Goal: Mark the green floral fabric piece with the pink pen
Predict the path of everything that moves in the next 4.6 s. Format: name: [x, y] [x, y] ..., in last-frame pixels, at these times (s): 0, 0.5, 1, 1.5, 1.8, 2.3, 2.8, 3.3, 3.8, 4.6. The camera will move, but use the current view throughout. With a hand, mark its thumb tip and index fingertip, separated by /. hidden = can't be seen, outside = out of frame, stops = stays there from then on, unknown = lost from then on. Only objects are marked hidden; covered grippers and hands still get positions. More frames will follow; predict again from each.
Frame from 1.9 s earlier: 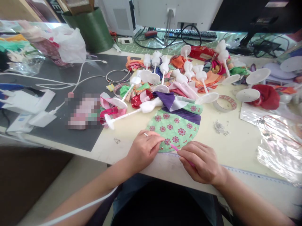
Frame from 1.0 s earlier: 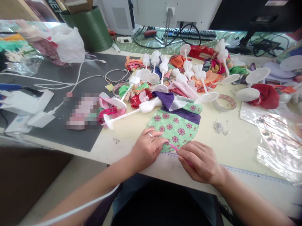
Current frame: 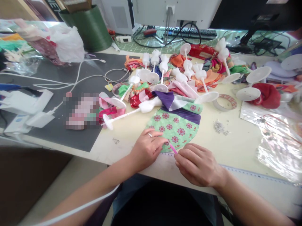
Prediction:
pink pen: [178, 155] [179, 154] [183, 153] [188, 149] [188, 151] [188, 153] [185, 152] [186, 154] [186, 155] [183, 154]
left hand: [162, 141]/[168, 141] [162, 141]/[169, 141] [165, 145]/[172, 145] [162, 141]/[170, 138] [163, 141]/[169, 138] [162, 143]/[169, 139] [162, 139]/[166, 132] [164, 140]/[166, 132] [162, 140]/[166, 134] [160, 142]/[167, 141]
right hand: [178, 161]/[176, 162] [179, 159]/[175, 157] [183, 155]/[179, 154] [188, 150]/[185, 150] [187, 151]/[185, 152] [186, 153]/[183, 153] [185, 155]/[182, 154] [186, 157]/[182, 154] [188, 158]/[182, 155] [182, 156]/[179, 155]

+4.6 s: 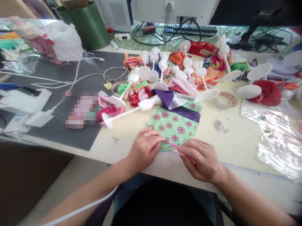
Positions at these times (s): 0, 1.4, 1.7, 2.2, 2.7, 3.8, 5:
pink pen: [182, 152] [179, 153] [179, 153] [179, 154] [179, 154] [190, 141] [188, 150]
left hand: [160, 140]/[167, 140] [162, 146]/[168, 146] [162, 146]/[169, 147] [161, 147]/[168, 147] [162, 146]/[168, 147] [170, 148]/[171, 147] [160, 141]/[161, 125]
right hand: [182, 154]/[178, 153] [182, 158]/[176, 157] [182, 158]/[176, 159] [181, 158]/[176, 159] [181, 158]/[175, 159] [193, 141]/[188, 143] [193, 153]/[186, 150]

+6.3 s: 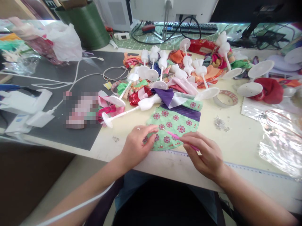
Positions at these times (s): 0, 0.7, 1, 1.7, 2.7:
pink pen: [184, 141] [177, 137] [176, 136] [175, 136] [179, 133]
left hand: [154, 135]/[159, 127] [150, 130]/[156, 132] [153, 132]/[158, 134] [156, 134]/[162, 133] [124, 132]/[128, 129]
right hand: [186, 146]/[180, 141] [178, 142]/[173, 136] [177, 141]/[172, 135] [177, 141]/[172, 135] [180, 138]/[176, 133]

